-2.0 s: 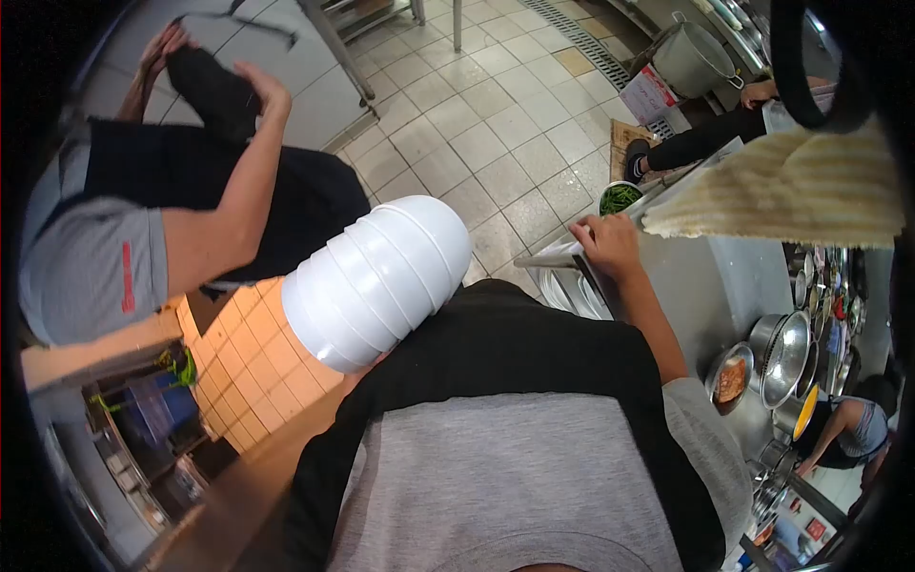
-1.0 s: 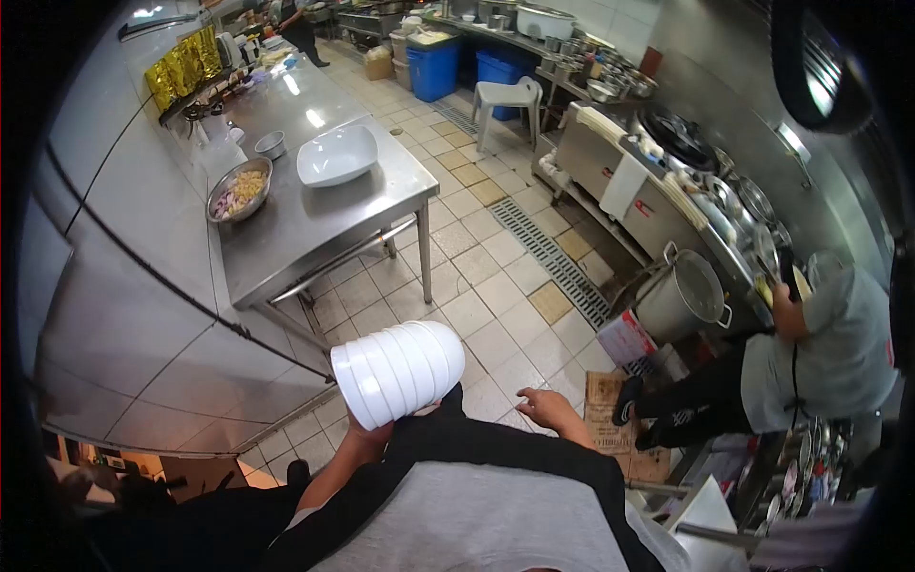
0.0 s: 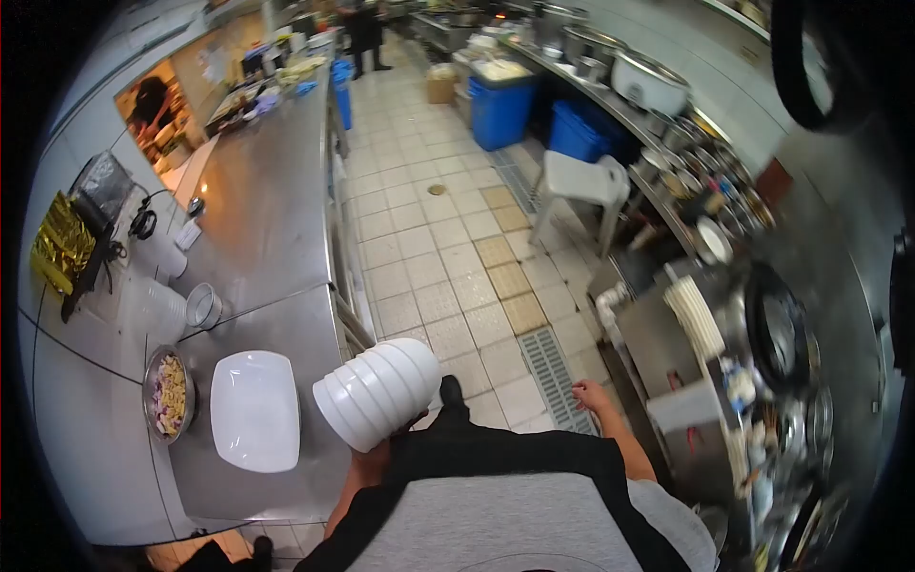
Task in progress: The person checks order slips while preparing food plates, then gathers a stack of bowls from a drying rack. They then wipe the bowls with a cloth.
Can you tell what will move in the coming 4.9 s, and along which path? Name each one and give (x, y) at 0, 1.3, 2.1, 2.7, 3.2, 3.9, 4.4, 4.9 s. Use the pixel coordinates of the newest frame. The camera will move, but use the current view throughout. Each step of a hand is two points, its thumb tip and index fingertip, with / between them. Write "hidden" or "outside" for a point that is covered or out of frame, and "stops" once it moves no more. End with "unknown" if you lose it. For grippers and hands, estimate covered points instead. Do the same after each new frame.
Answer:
stack of white bowls: hidden (450, 72) (537, 37) (558, 44) stops
peach cloth: hidden hidden (517, 38) (517, 38) (517, 38) (516, 22) (554, 40) (568, 51)
right hand: (575, 391)/(574, 389) (480, 67)/(477, 56) (534, 46)/(549, 44) (554, 54)/(569, 55) (554, 54)/(568, 55) (551, 49)/(552, 51) (559, 36)/(557, 37) (568, 47)/(572, 50)

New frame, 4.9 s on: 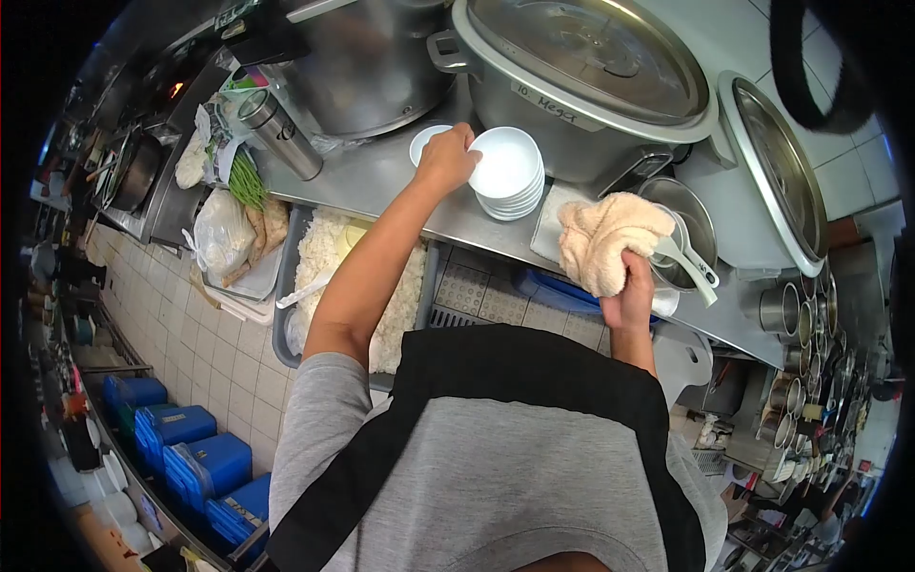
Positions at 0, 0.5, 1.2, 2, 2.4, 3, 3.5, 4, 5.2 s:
peach cloth: (609, 239) (622, 199) (477, 221) (499, 161) (481, 159) (566, 215) (545, 206) (490, 165) (584, 193)
small white bowl: (505, 160) (561, 218) (488, 184) (438, 141) (423, 135) (423, 135) (423, 135) hidden hidden
small white bowl: hidden (501, 151) (501, 151) (501, 151) (501, 151) (508, 161) (509, 166) (438, 128) (433, 135)
left hand: (478, 156)/(466, 147) (534, 185)/(532, 171) (460, 172)/(459, 158) (409, 137)/(403, 135) (479, 137)/(478, 142) (488, 148)/(486, 138) (487, 141)/(481, 129) (412, 127)/(406, 123) (504, 151)/(501, 138)
right hand: (624, 249)/(619, 222) (637, 211)/(607, 183) (492, 249)/(479, 209) (479, 197)/(485, 174) (471, 176)/(497, 159) (570, 238)/(574, 221) (562, 163)/(537, 153) (472, 195)/(495, 186) (610, 181)/(601, 168)

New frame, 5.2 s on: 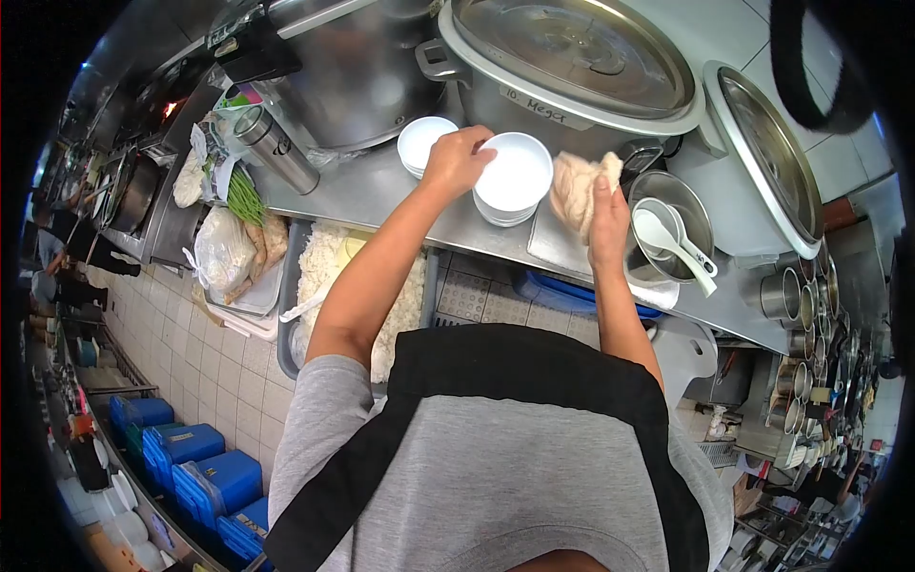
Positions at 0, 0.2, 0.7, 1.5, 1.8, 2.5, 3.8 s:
peach cloth: (578, 192) (573, 193) (488, 173) (522, 162) (574, 194) (562, 202) (555, 223)
small white bowl: (512, 170) (531, 182) (427, 136) stops
small white bowl: hidden hidden (518, 170) (502, 186) (513, 187) stops
left hand: (497, 155)/(493, 143) (514, 159)/(510, 147) (401, 130)/(394, 123) (489, 172)/(485, 159) (492, 171)/(490, 156) (485, 171)/(482, 161) (536, 209)/(529, 210)
right hand: (602, 177)/(592, 166) (586, 164)/(551, 151) (473, 200)/(492, 172) (514, 175)/(533, 169) (594, 178)/(590, 176) (574, 182)/(573, 184) (539, 199)/(539, 183)

